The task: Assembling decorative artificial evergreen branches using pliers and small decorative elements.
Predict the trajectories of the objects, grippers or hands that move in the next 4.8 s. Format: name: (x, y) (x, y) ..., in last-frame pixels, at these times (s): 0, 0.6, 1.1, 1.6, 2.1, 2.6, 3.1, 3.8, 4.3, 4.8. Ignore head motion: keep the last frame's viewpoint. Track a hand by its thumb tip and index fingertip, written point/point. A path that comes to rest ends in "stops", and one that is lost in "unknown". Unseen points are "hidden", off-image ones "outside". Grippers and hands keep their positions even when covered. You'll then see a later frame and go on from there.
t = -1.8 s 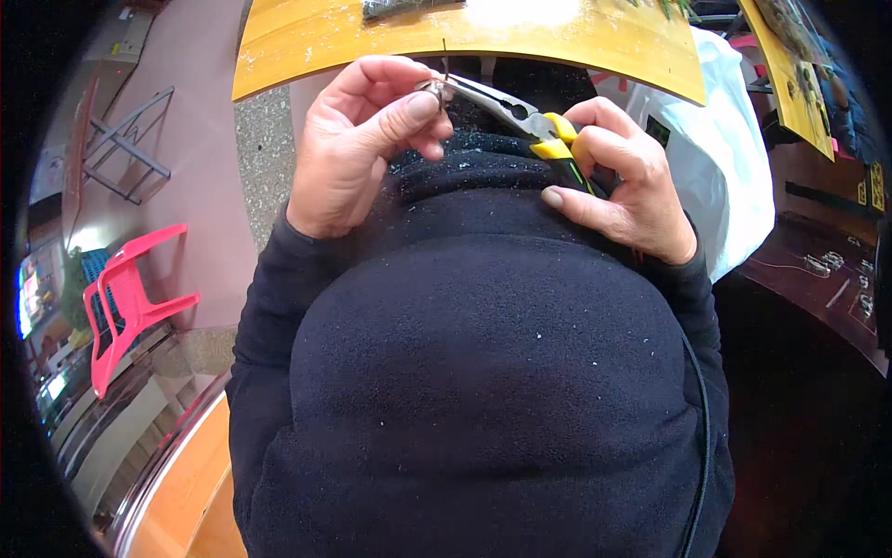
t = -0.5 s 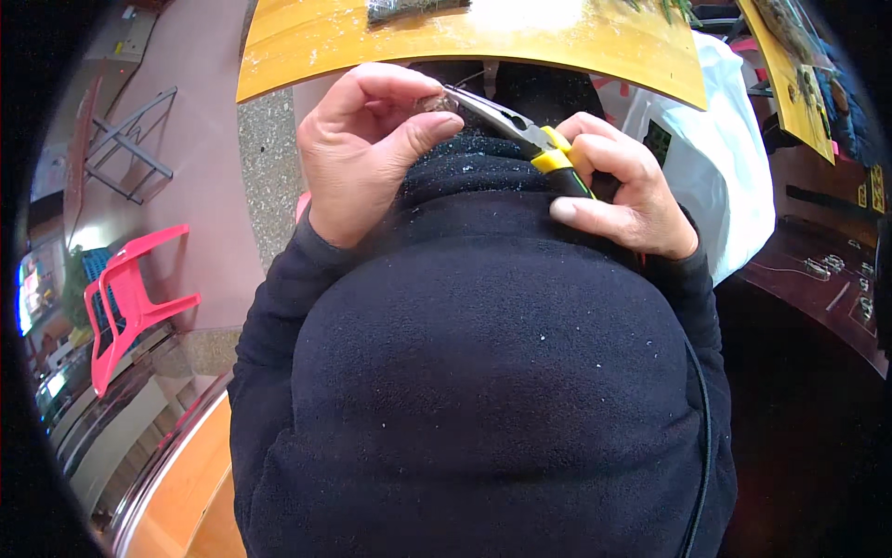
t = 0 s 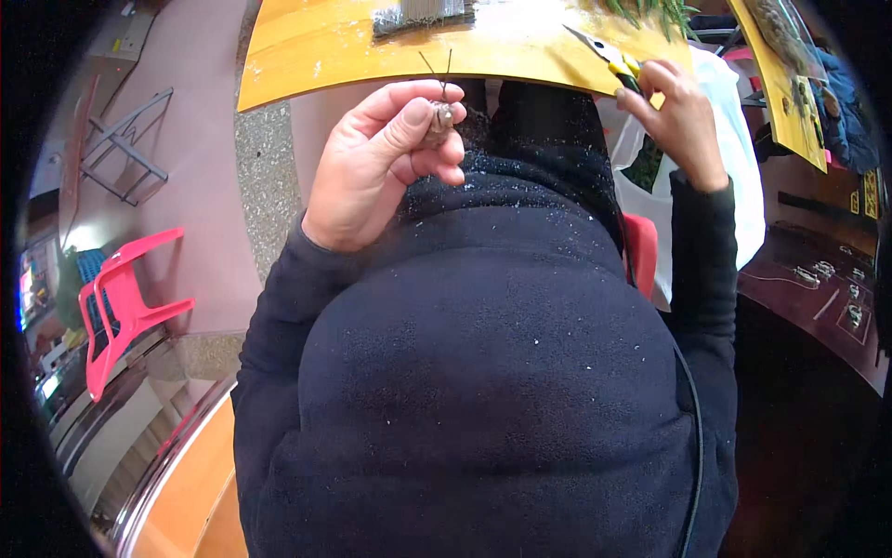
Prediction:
yellow and black needle-nose pliers: (620, 66) (604, 5) stops
small pine cone with wire: (439, 121) outside outside hidden hidden hidden hidden hidden (420, 202) (472, 229)
artificial evergreen sprig: hidden hidden hidden hidden hidden hidden hidden (630, 67) (549, 126) (578, 212)
left hand: (414, 98)/(455, 89) outside outside outside outside outside outside (318, 83)/(382, 36) (389, 160)/(444, 144) (502, 255)/(521, 213)
right hand: (624, 91)/(651, 92) outside outside outside unknown

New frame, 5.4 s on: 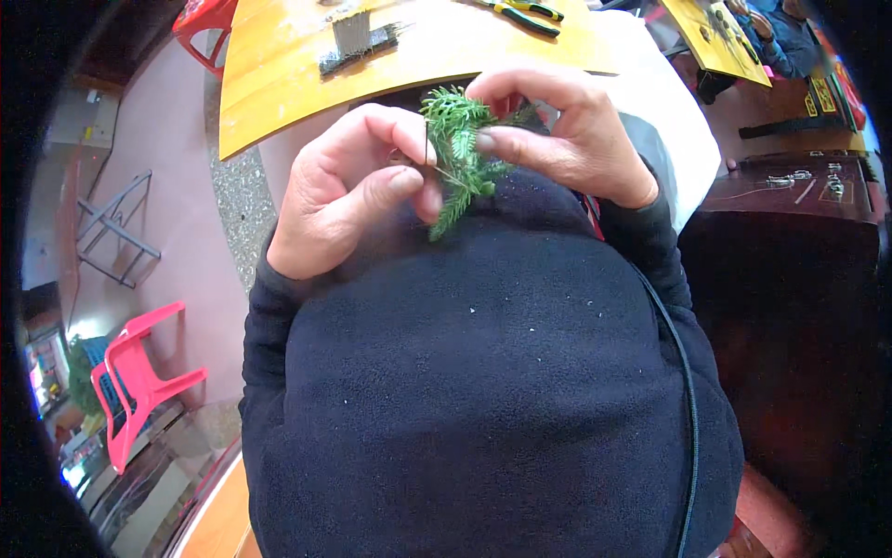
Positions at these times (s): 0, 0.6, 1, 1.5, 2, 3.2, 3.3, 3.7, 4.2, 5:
small pine cone with wire: (401, 158) hidden hidden hidden hidden (435, 88) (437, 88) (443, 89) hidden hidden
artificial evergreen sprig: (457, 151) (568, 142) (642, 109) (605, 76) (473, 46) (464, 71) (465, 68) (457, 65) stops
left hand: (412, 180)/(423, 156) (454, 201)/(480, 136) (592, 101)/(574, 66) (548, 66)/(521, 29) (423, 67)/(408, 48) (456, 97)/(443, 74) (457, 97)/(443, 73) (463, 101)/(446, 73) (457, 80)/(446, 73) (459, 72)/(448, 65)
right hand: (483, 142)/(471, 107) (606, 170)/(623, 129) (648, 128)/(690, 56) (621, 103)/(652, 45) (495, 65)/(499, 29) (489, 82)/(493, 59) (493, 81)/(497, 60) (484, 83)/(487, 65) (488, 84)/(492, 66) (489, 85)/(493, 72)

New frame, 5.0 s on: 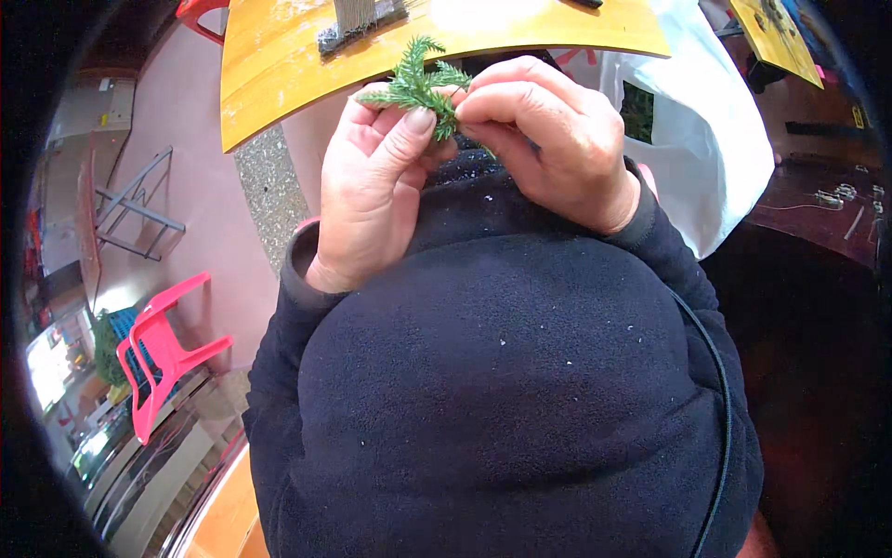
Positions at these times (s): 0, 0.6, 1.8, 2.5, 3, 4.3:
yellow and black needle-nose pliers: (585, 3) (585, 3) outside (391, 70) (369, 206) (321, 221)
artificial evergreen sprig: (422, 88) (416, 95) (333, 134) (255, 202) (265, 222) (242, 234)
left hand: (417, 109)/(406, 90) (388, 111)/(386, 85) (307, 145)/(295, 85) (224, 210)/(240, 156) (234, 231)/(253, 166) (208, 247)/(232, 175)
right hand: (469, 124)/(470, 108) (459, 131)/(459, 117) outside (404, 92)/(408, 89) (389, 272)/(396, 233) (344, 289)/(347, 247)

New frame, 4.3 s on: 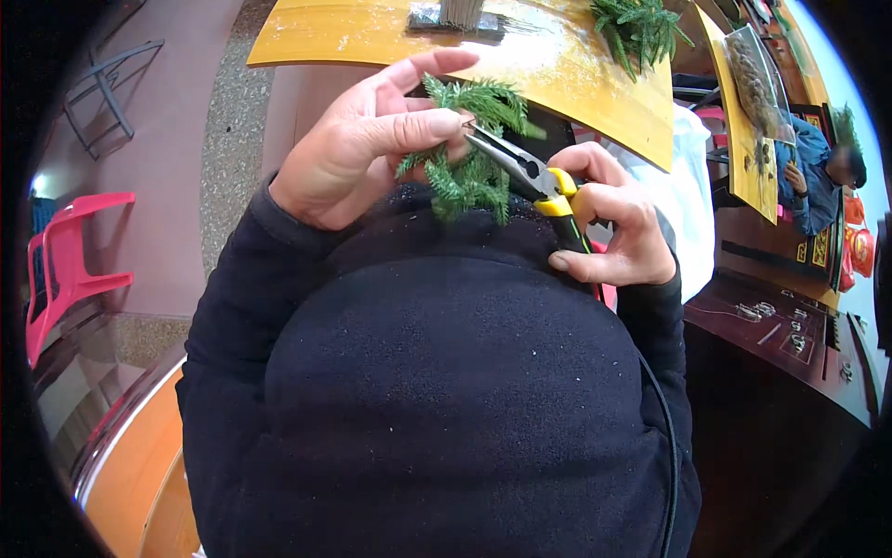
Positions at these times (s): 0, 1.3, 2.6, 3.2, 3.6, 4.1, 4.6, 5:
small pine cone with wire: hidden (453, 177) (457, 173) (451, 159) (447, 150) (458, 163) (459, 140) (459, 124)
artificial evergreen sprig: (471, 139) (463, 172) (471, 167) (445, 91) (464, 149) (476, 163) (460, 91) (470, 98)
left hand: (457, 119)/(467, 63) (455, 154)/(490, 108) (466, 149)/(491, 108) (454, 119)/(427, 60) (450, 126)/(468, 79) (463, 140)/(486, 100) (456, 106)/(449, 56) (399, 68)/(434, 69)
right hand: (557, 269)/(590, 232) (550, 267)/(575, 237) (555, 270)/(583, 237) (561, 257)/(575, 238) (556, 286)/(582, 243) (552, 275)/(578, 240) (551, 249)/(577, 227) (567, 249)/(595, 228)

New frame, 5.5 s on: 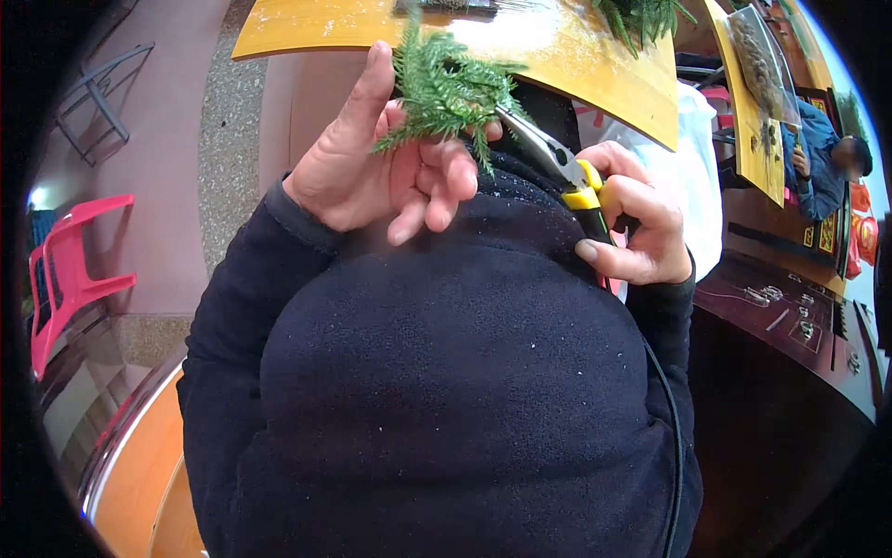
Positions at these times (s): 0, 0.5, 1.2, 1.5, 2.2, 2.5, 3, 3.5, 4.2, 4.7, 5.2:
yellow and black needle-nose pliers: (577, 183) (579, 180) (601, 170) (585, 173) (598, 180) (592, 183) (576, 189) (567, 186) (576, 180) (573, 180) (582, 174)
small pine cone with wire: hidden hidden (453, 108) (431, 127) (444, 113) (449, 108) (426, 123) hidden hidden hidden (483, 76)
artificial evergreen sprig: (443, 95) (461, 77) (458, 118) (431, 130) (504, 150) (486, 162) (476, 150) (505, 119) (480, 92) (481, 143) (430, 121)
left hand: (361, 40)/(492, 129) (399, 48)/(481, 100) (441, 148)/(479, 70) (423, 83)/(467, 87) (484, 110)/(494, 95) (419, 20)/(469, 51) (486, 159)/(474, 88) (479, 140)/(490, 111) (489, 110)/(496, 88) (499, 123)/(494, 73) (413, 42)/(449, 50)
right hand: (582, 256)/(615, 226) (580, 253)/(613, 227) (602, 237)/(633, 220) (588, 236)/(620, 215) (598, 247)/(630, 225) (593, 244)/(627, 226) (579, 250)/(615, 232) (574, 251)/(604, 229) (581, 217)/(614, 215) (582, 245)/(611, 225) (589, 204)/(614, 203)

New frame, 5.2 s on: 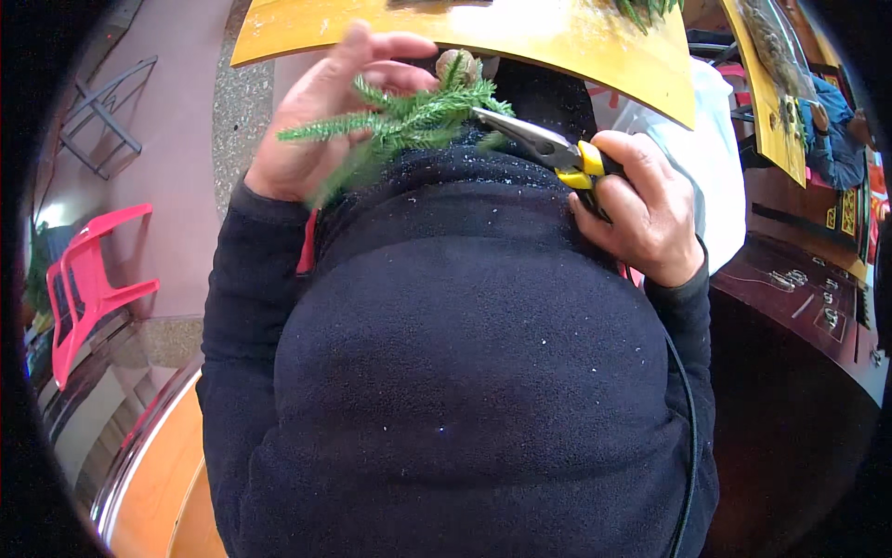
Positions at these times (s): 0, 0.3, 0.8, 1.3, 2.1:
yellow and black needle-nose pliers: (574, 162) (566, 170) (564, 164) (565, 169) (557, 179)
small pine cone with wire: (457, 67) (444, 81) (426, 67) (427, 66) (416, 81)
artificial evergreen sprig: (407, 120) (429, 136) (449, 106) (454, 92) (443, 106)
left hand: (366, 44)/(416, 45) (439, 133)/(451, 56) (466, 125)/(419, 33) (455, 121)/(408, 30) (371, 42)/(400, 51)
right hand: (585, 194)/(610, 192) (580, 200)/(604, 196) (570, 214)/(600, 201) (572, 240)/(604, 215) (561, 249)/(598, 224)

